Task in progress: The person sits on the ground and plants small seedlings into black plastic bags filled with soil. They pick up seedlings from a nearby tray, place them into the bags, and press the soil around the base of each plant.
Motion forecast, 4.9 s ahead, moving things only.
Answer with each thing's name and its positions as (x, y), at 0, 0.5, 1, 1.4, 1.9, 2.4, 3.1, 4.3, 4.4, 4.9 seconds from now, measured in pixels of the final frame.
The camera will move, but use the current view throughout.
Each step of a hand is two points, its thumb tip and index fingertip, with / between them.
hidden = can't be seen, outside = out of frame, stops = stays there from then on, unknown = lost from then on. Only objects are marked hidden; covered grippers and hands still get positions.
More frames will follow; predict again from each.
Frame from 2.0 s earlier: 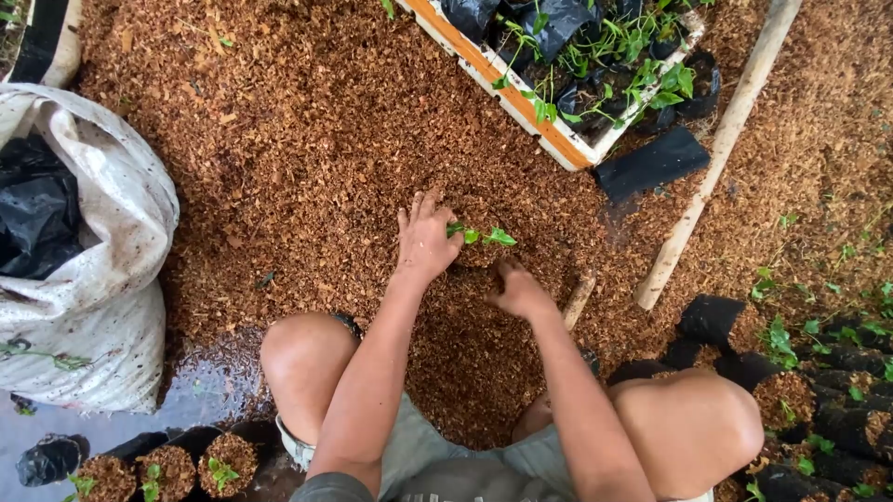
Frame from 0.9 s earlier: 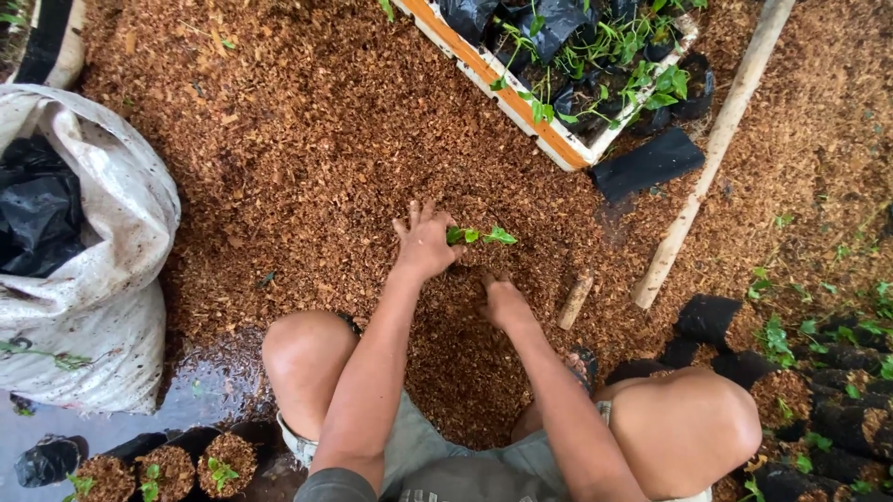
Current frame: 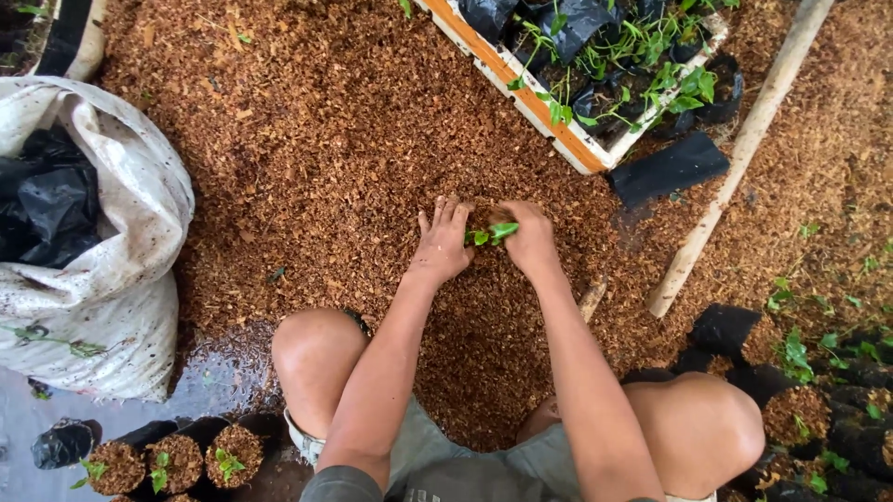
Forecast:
left hand: (471, 250)/(468, 210) (476, 253)/(482, 216) (473, 239)/(482, 219) (477, 240)/(488, 213) (467, 252)/(462, 230) (471, 255)/(463, 228) (471, 256)/(475, 216) (480, 260)/(460, 235) (477, 261)/(458, 231) (471, 248)/(452, 227)
right hand: (509, 229)/(499, 207) (513, 242)/(513, 227) (502, 237)/(494, 218) (508, 233)/(503, 215) (516, 244)/(517, 242) (503, 249)/(496, 228) (507, 247)/(502, 222) (492, 260)/(501, 260) (490, 263)/(502, 263) (487, 250)/(500, 246)

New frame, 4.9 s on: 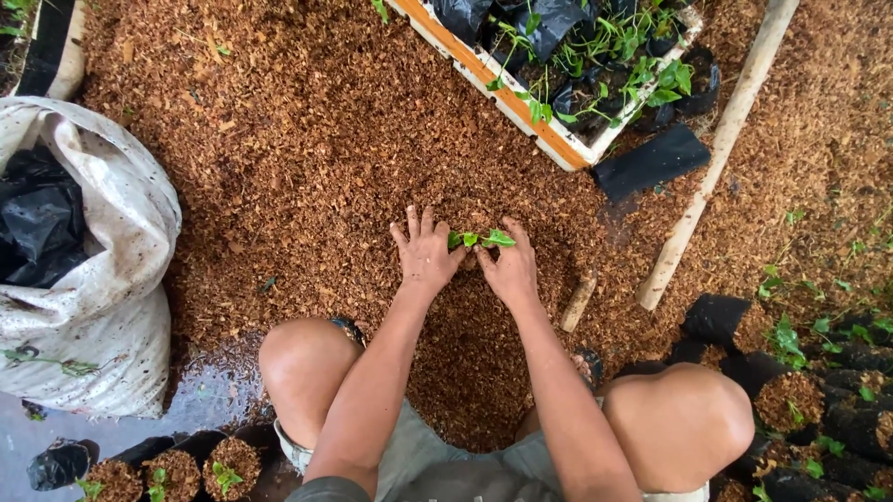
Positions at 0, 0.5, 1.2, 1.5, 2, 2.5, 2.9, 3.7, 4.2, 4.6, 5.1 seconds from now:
soil-filled black bag with seedling: (473, 244) (470, 247) (475, 249) (479, 247) (475, 249) (480, 253) (478, 251) (476, 251) (473, 253) (474, 256) (424, 239)
left hand: (461, 251)/(443, 230) (450, 246)/(443, 229) (458, 248)/(461, 220) (466, 254)/(472, 228) (448, 251)/(449, 234) (458, 250)/(473, 216) (460, 250)/(461, 217) (461, 263)/(447, 248) (448, 246)/(432, 237) (456, 258)/(451, 257) (404, 230)/(408, 231)
right hand: (478, 253)/(490, 248) (490, 247)/(485, 220) (496, 249)/(492, 225) (487, 253)/(481, 228) (503, 254)/(505, 240) (491, 251)/(489, 218) (491, 259)/(495, 238) (484, 269)/(499, 262) (504, 246)/(508, 244) (508, 244)/(511, 243) (499, 232)/(485, 230)

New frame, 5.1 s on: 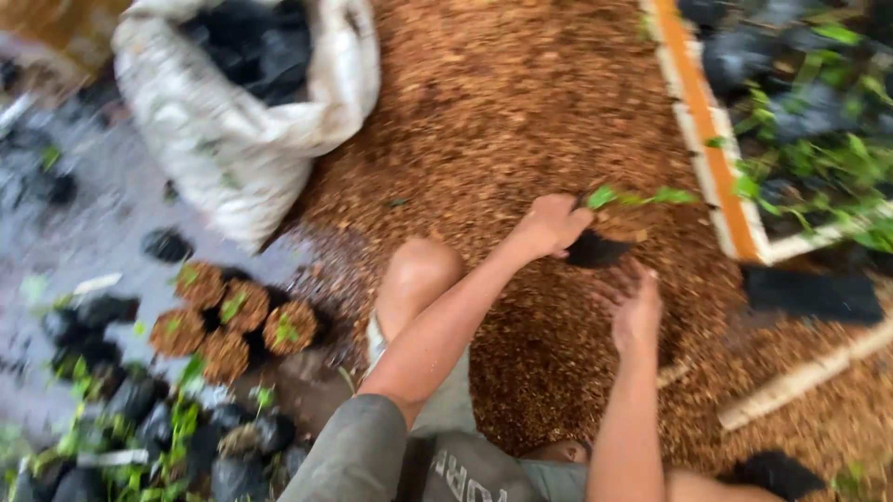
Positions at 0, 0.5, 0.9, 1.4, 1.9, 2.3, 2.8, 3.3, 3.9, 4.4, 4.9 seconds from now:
soil-filled black bag with seedling: (608, 234) (301, 250) (217, 413) (242, 401) (259, 379) stops
small black seedling bag: (239, 477) (239, 477) (239, 477) (239, 477) (239, 477) (239, 477) (239, 477) outside outside outside outside
small black seedling bag: hidden hidden hidden hidden hidden hidden hidden hidden (262, 485) (265, 466) outside
left hand: (583, 217)/(576, 221) (312, 268)/(319, 248) (252, 433)/(255, 414) (262, 417)/(267, 408) (272, 392)/(279, 390) (303, 413)/(290, 410) (288, 417)/(281, 410) (248, 446)/(234, 448) outside (278, 454)/(274, 448) (241, 501)/(234, 494)
right hand: (654, 269)/(632, 261) (594, 274)/(582, 272) (580, 271)/(574, 269) (580, 279)/(573, 279) (572, 286)/(568, 284) (570, 285)/(565, 283) (571, 284)/(567, 287) (568, 284)/(566, 282) (567, 286)/(567, 280) (560, 289)/(563, 285) (560, 288)/(568, 283)

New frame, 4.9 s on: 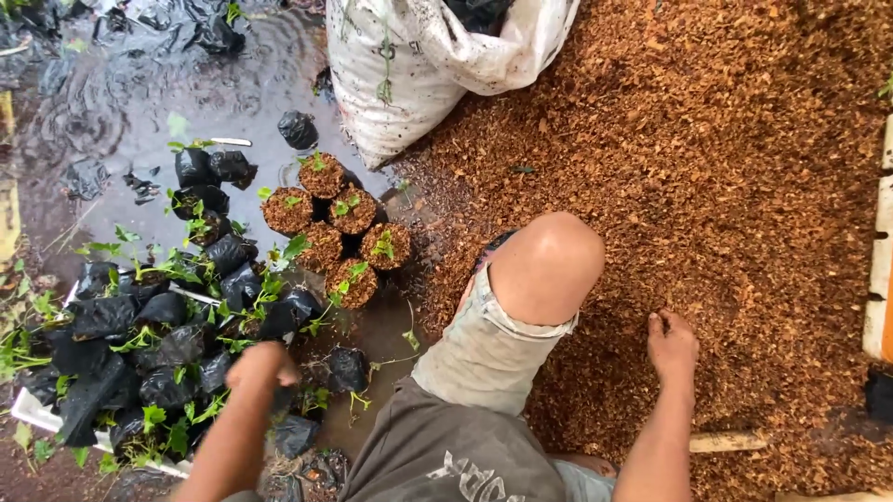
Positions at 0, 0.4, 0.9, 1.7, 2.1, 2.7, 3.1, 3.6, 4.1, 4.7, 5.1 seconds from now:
small black seedling bag: (276, 393) (123, 369) (124, 352) (124, 352) (124, 352) (124, 352) hidden hidden hidden hidden hidden
small black seedling bag: (294, 435) (294, 435) (294, 435) (151, 419) (114, 425) (114, 425) hidden hidden hidden hidden hidden
small black seedling bag: (347, 370) (347, 370) (347, 370) (347, 370) (347, 370) (347, 371) (182, 318) hidden hidden hidden hidden
left hand: (277, 384)/(270, 375) (177, 328)/(143, 327) (293, 376)/(268, 352) (180, 425)/(143, 428) (336, 351)/(311, 347) (346, 383)/(332, 359) (199, 339)/(152, 329) (210, 305)/(184, 296) (298, 224)/(277, 221) (735, 311)/(785, 297) (691, 329)/(699, 333)
right hand: (653, 319)/(659, 318) (655, 318)/(662, 309) (651, 318)/(661, 308) (653, 320)/(663, 311) (649, 319)/(659, 310) (651, 321)/(661, 310) (653, 322)/(664, 312) (652, 321)/(660, 308) (654, 319)/(655, 312) (734, 370)/(741, 363) outside/(892, 467)

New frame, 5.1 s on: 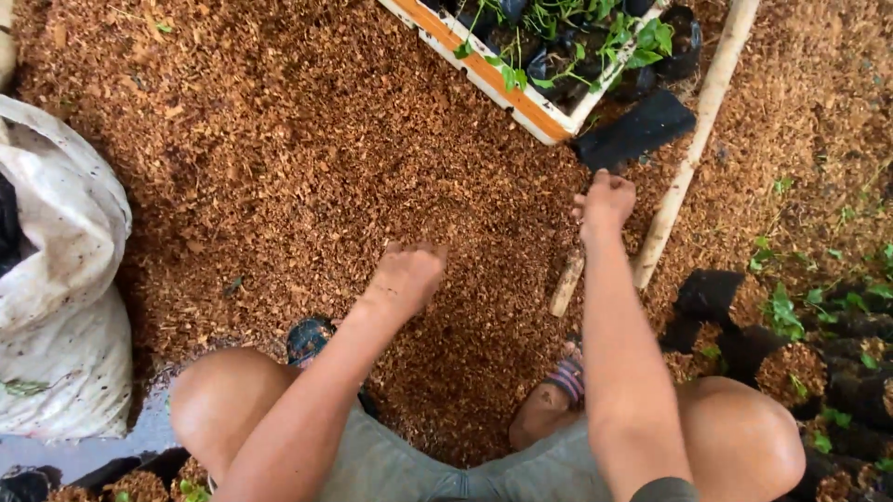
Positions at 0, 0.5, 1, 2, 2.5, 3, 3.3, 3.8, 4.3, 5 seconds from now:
empty black plastic bag: (636, 132) (636, 123) (549, 194) (444, 199) (446, 201) (517, 168) (644, 107) (810, 139) (633, 177) (542, 220)
empty black plastic bag: hidden hidden hidden hidden hidden (472, 233) (470, 274) (623, 144) (612, 133) (612, 133)
left hand: (422, 271)/(433, 263) (432, 266)/(447, 249) (481, 231)/(495, 237) (446, 228)/(446, 194) (456, 234)/(449, 196) (462, 266)/(471, 228) (478, 296)/(489, 276) (632, 180)/(634, 144) (654, 191)/(636, 196) (521, 222)/(513, 229)
right hand: (606, 174)/(609, 180) (635, 129)/(644, 133) (583, 181)/(582, 181) (463, 229)/(461, 204) (461, 236)/(463, 220) (549, 145)/(540, 154) (698, 109)/(690, 116) (853, 147)/(840, 150) (660, 206)/(654, 200) (669, 174)/(658, 180)

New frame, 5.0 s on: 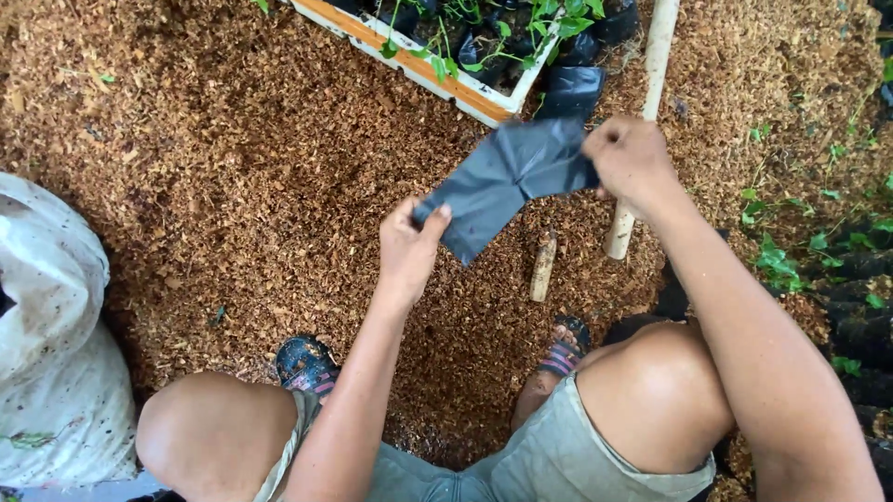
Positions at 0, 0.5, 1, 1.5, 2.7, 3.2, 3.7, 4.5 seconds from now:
empty black plastic bag: (474, 204) (411, 279) (377, 301) (370, 281) (375, 240) (358, 261) (369, 248) (355, 242)
empty black plastic bag: (553, 156) (617, 60) (543, 111) stops
left hand: (450, 208)/(444, 216) (392, 269)/(388, 272) (361, 290)/(351, 295) (343, 281)/(336, 289) (365, 255)/(375, 260) (352, 262)/(359, 253) (351, 280)/(351, 271) (328, 268)/(328, 258)
right hand: (591, 142)/(583, 150) (634, 73)/(638, 71) (493, 198)/(496, 198) (387, 256)/(377, 229) (373, 260)/(382, 270) (360, 254)/(369, 259) (397, 216)/(393, 220) (335, 273)/(335, 263)

